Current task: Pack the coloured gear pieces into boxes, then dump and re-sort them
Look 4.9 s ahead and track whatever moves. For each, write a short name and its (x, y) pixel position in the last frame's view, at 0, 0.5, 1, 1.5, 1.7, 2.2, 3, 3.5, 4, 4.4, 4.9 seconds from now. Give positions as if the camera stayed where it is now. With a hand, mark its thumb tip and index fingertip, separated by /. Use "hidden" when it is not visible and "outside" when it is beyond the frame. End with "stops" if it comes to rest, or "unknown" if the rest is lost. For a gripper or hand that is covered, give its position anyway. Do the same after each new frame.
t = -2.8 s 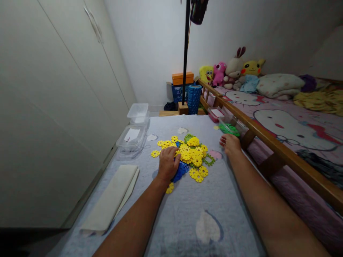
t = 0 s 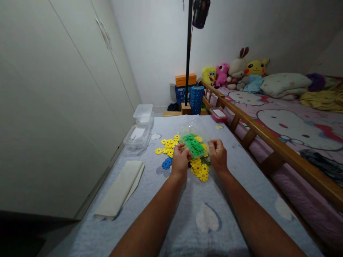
clear plastic box: (193, 145) (191, 145) (183, 140) (171, 135) (178, 134) (183, 124) (190, 143) (189, 145) (189, 143) (193, 139) (192, 139)
plain clear plastic lid: (193, 141) (198, 136) (215, 128) (209, 132) (208, 133) (215, 131) (196, 145) (189, 143) (190, 142) (194, 138) (192, 138)
green gear pieces: (193, 146) (191, 145) (183, 142) (173, 145) (180, 151) (173, 147) stops
left hand: (190, 148)/(184, 145) (187, 145)/(182, 146) (179, 144)/(174, 145) (167, 142)/(169, 143) (174, 144)/(177, 145) (181, 137)/(179, 141) (189, 146)/(183, 151) (183, 148)/(178, 151) (184, 145)/(179, 149) (192, 149)/(183, 149) (188, 153)/(181, 151)
right hand: (210, 142)/(210, 144) (214, 143)/(213, 144) (221, 140)/(221, 144) (217, 141)/(218, 145) (217, 142)/(218, 145) (220, 142)/(219, 146) (207, 147)/(209, 153) (202, 147)/(202, 147) (202, 147)/(204, 146) (205, 145)/(206, 145) (202, 146)/(205, 143)

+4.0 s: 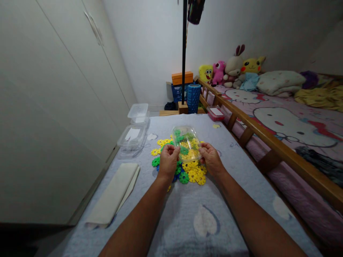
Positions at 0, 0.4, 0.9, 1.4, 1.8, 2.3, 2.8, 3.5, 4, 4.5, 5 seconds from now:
left hand: (181, 146)/(175, 151) (189, 150)/(180, 150) (185, 154)/(178, 152) (184, 157)/(177, 154) (183, 156)/(176, 153) stops

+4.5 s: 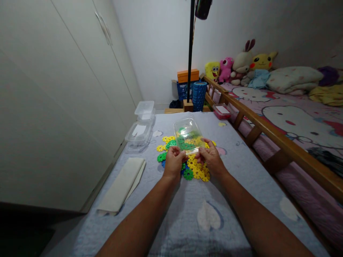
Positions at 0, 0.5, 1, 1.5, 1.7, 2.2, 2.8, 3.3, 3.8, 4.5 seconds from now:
clear plastic box: (188, 136) (187, 136) (187, 138) (180, 135) (152, 123) (143, 123) (134, 124) stops
plain clear plastic lid: (188, 135) (187, 135) (187, 136) (180, 133) (151, 121) (142, 121) (133, 122) stops
clear plastic box: (222, 112) (222, 112) (222, 112) (222, 112) (222, 112) (222, 112) (222, 112) (222, 112) (222, 112) (216, 118)
clear lid with white label: (222, 110) (222, 110) (222, 110) (222, 110) (222, 110) (222, 110) (222, 110) (222, 110) (222, 110) (217, 116)
red gear pieces: (222, 114) (222, 114) (222, 114) (222, 114) (222, 114) (222, 114) (222, 114) (222, 114) (222, 114) (215, 120)
left hand: (186, 151)/(178, 150) (186, 151)/(178, 150) (183, 152)/(177, 150) (171, 146)/(166, 144) (143, 134)/(139, 134) unknown
right hand: (199, 148)/(201, 140) (200, 146)/(201, 141) (199, 146)/(202, 146) (198, 147)/(198, 146) (198, 148)/(199, 146) (197, 149)/(200, 147) (203, 147)/(205, 145) (212, 141)/(212, 139) (216, 124)/(217, 120) (220, 127)/(217, 127)

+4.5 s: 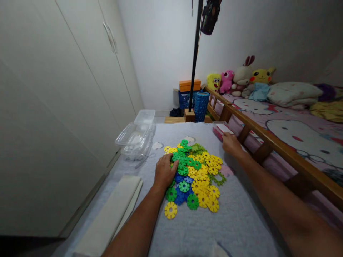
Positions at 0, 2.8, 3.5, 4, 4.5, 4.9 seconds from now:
clear plastic box: (222, 132) (191, 172) (187, 175) (189, 175) (187, 177) (189, 178)
clear lid with white label: (223, 129) (192, 170) (188, 171) (191, 171) (189, 172) (190, 175)
red gear pieces: (220, 133) (189, 175) (186, 176) (187, 176) (185, 176) (188, 179)
left hand: (176, 160)/(174, 156) (187, 186)/(178, 169) (177, 176)/(173, 167) (176, 176)/(176, 169) (177, 177)/(176, 170) (178, 178)/(175, 172)
right hand: (226, 142)/(222, 140) (204, 147)/(202, 145) (199, 158)/(201, 155) (203, 155)/(206, 156) (204, 154)/(204, 152) (200, 162)/(201, 152)

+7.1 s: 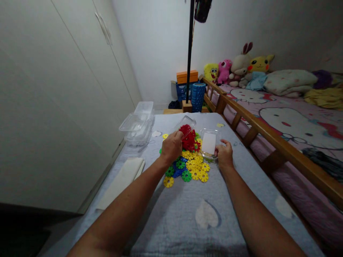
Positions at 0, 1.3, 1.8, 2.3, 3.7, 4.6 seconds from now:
clear plastic box: (186, 130) (189, 147) (187, 146) (184, 147) (183, 141) (184, 141)
clear lid with white label: (209, 143) (192, 146) (188, 145) (184, 145) (183, 140) (184, 139)
left hand: (179, 141)/(183, 141) (182, 153)/(177, 151) (182, 155)/(175, 151) (176, 154)/(170, 149) (177, 154)/(171, 153) (178, 154)/(172, 151)
right hand: (217, 147)/(220, 141) (201, 147)/(202, 141) (200, 148)/(198, 140) (195, 151)/(195, 144) stops

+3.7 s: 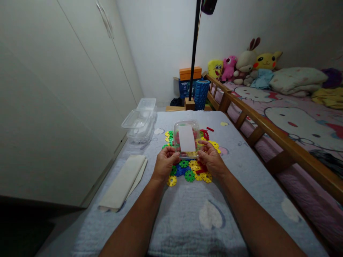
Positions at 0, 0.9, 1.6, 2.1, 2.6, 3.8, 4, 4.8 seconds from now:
clear plastic box: (187, 140) (188, 139) (138, 110) (134, 114) stops
clear lid with white label: (187, 138) (188, 138) (138, 107) (133, 111) stops
red gear pieces: (186, 138) (186, 138) (186, 138) (186, 138) (186, 138) (182, 137) (179, 139) (182, 148)
yellow gear pieces: (197, 166) (197, 166) (197, 166) (197, 166) (197, 166) (191, 159) (193, 159) (197, 162)
left hand: (181, 153)/(174, 151) (182, 153)/(175, 150) (126, 116)/(120, 117) (120, 117)/(116, 117) (133, 128)/(125, 124) (176, 148)/(172, 136) (175, 146)/(166, 137) (183, 137)/(176, 131)
right hand: (198, 152)/(199, 143) (198, 150)/(200, 143) (201, 149)/(203, 144) (202, 149)/(202, 144) (208, 147)/(207, 143) (191, 143)/(188, 135) (188, 132)/(191, 128) (204, 148)/(201, 144)

